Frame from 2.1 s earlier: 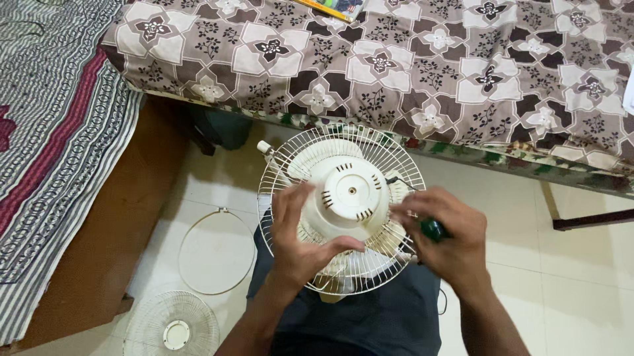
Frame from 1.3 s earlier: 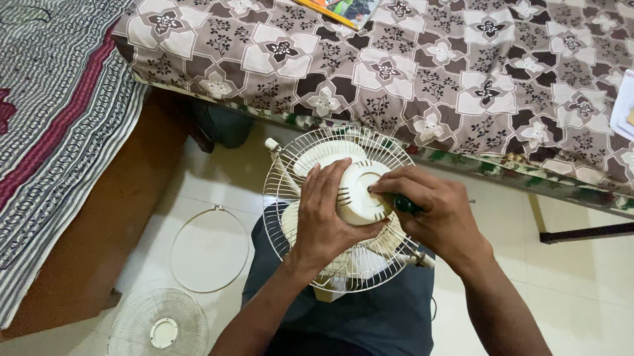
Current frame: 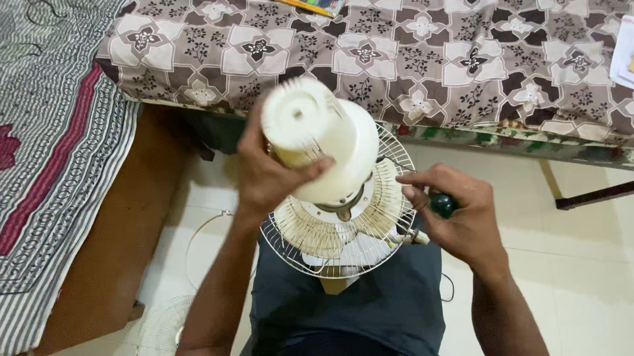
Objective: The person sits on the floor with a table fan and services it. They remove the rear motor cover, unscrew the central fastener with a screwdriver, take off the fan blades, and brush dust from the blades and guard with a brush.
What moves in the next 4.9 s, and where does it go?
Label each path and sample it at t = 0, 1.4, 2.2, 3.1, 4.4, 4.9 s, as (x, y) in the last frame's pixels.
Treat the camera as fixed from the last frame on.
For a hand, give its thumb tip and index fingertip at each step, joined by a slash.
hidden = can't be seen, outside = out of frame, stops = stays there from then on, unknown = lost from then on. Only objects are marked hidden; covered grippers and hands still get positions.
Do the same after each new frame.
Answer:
white vented motor cover: (319, 138) (347, 183) stops
green-handled screwdriver: (442, 205) (461, 209) (394, 189) (449, 146) (406, 157) (402, 155)
small metal screw: hidden (364, 208) (348, 177) stops
left hand: (332, 162)/(286, 94) (372, 225)/(330, 162) (371, 216)/(331, 155) stops
right hand: (404, 191)/(403, 177) (387, 239)/(367, 203) (370, 186)/(359, 171) (389, 144)/(411, 118) (547, 125)/(449, 139) (543, 120)/(444, 134)

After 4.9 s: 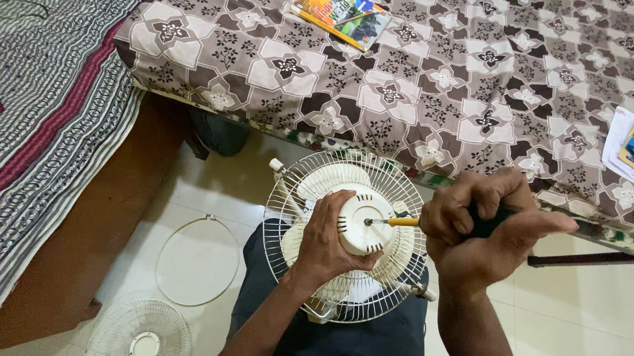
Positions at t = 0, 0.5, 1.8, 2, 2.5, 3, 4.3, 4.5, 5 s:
white vented motor cover: (362, 222) (361, 222) (364, 236) stops
green-handled screwdriver: (441, 222) (433, 229) (401, 204) (388, 199) (402, 186) (416, 192) (409, 192) stops
left hand: (380, 259)/(352, 192) (382, 260)/(352, 193) (377, 217)/(378, 205) (370, 208)/(378, 207) (369, 208)/(382, 198) (369, 212)/(377, 204) (372, 217)/(371, 199) (373, 217)/(375, 202) (374, 219)/(374, 205)
right hand: (593, 225)/(491, 214) (547, 271)/(450, 231) (419, 213)/(403, 184) (409, 198)/(390, 169) (390, 189)/(412, 144) (415, 191)/(419, 145) (396, 199)/(418, 154) (393, 205)/(410, 164) (389, 196)/(413, 158)

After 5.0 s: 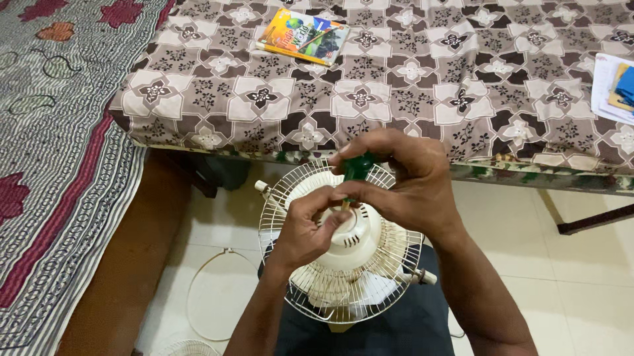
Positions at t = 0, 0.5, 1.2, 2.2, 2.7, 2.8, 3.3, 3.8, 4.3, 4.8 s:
left hand: (351, 216)/(350, 203) (346, 209)/(354, 201) (346, 206)/(354, 198) (351, 208)/(345, 196) (350, 207)/(358, 190) (354, 212)/(350, 183) (343, 200)/(347, 186) (341, 203)/(340, 178) (350, 204)/(342, 177) (340, 198)/(349, 189)
right hand: (338, 191)/(346, 153) (341, 183)/(343, 140) (338, 184)/(337, 145) (332, 187)/(332, 153) (339, 189)/(344, 146) (335, 195)/(348, 153) (342, 190)/(325, 152) (334, 199)/(331, 156) (335, 191)/(334, 151) (332, 185)/(337, 146)

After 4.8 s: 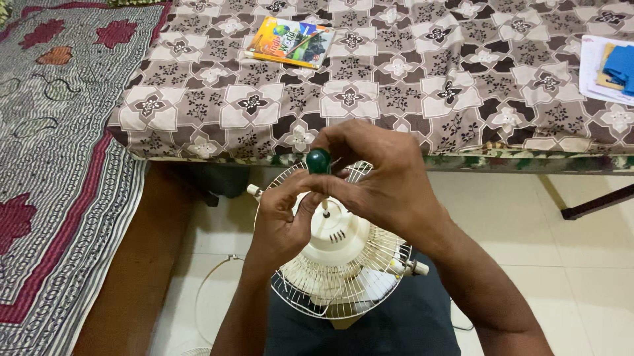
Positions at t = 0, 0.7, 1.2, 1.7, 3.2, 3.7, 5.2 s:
green-handled screwdriver: (320, 176) (311, 182) (321, 180) (328, 186) stops
left hand: (324, 193)/(332, 184) (329, 198)/(324, 175) (332, 199)/(329, 177) (341, 206)/(336, 182) (336, 205)/(345, 198) (341, 216)/(344, 204) (343, 212)/(342, 195)
right hand: (310, 179)/(311, 141) (311, 192)/(296, 156) (315, 185)/(312, 148) (315, 185)/(318, 147) (335, 187)/(326, 148) (332, 188)/(320, 160) (330, 188)/(316, 161)

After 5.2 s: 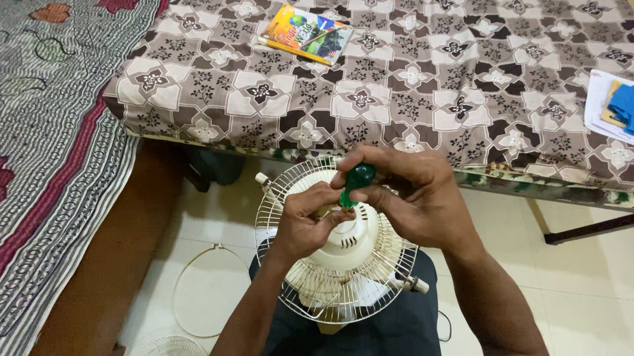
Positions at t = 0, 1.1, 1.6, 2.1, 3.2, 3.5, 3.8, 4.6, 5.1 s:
white table fan: (338, 239) (338, 239) (338, 239) (338, 239) (340, 240) (337, 244) (336, 246) (336, 260) (333, 260)
white vented motor cover: (341, 233) (341, 233) (341, 233) (341, 233) (333, 217) (338, 217) (336, 220) (363, 211) (363, 213)
green-handled screwdriver: (352, 188) (533, 187) (472, 304) outside hidden hidden hidden hidden hidden
yellow and white toothbrush: hidden hidden (376, 255) (376, 255) hidden hidden (435, 178) (430, 215) (427, 234)
left hand: (352, 218)/(352, 201) (294, 240)/(293, 209) unknown
right hand: (351, 195)/(341, 165) (623, 201)/(629, 176) (469, 296)/(475, 308) (428, 347)/outside (379, 260)/(385, 244) (405, 248)/(407, 257) (430, 191)/(418, 191) (356, 247)/(353, 233) (422, 249)/(411, 260)

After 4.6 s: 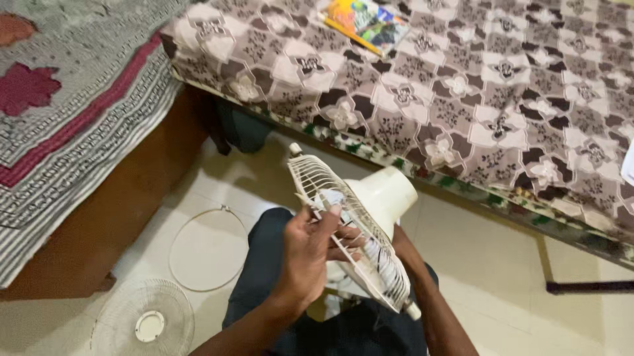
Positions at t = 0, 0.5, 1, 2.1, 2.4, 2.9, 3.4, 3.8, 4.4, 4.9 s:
yellow and white toothbrush: (446, 219) (438, 239) (450, 306) (471, 297) (410, 281) (422, 255) (434, 255) (383, 297) (383, 301) (378, 294)
left hand: (336, 209)/(343, 208) (277, 195)/(282, 200) (309, 183)/(319, 157) (335, 144)/(311, 163) (335, 139)/(305, 164) (334, 145)/(300, 172) (327, 146)/(294, 175) (319, 148)/(298, 177) (322, 151)/(302, 182) (319, 150)/(289, 179)
right hand: (366, 232)/(365, 220) (430, 252)/(415, 260) (439, 312)/(417, 308) (463, 298)/(442, 288) (403, 288)/(412, 295) (398, 272)/(429, 261) (421, 268)/(438, 255) (396, 335)/(399, 312) (386, 334)/(385, 293) (383, 332)/(381, 290)

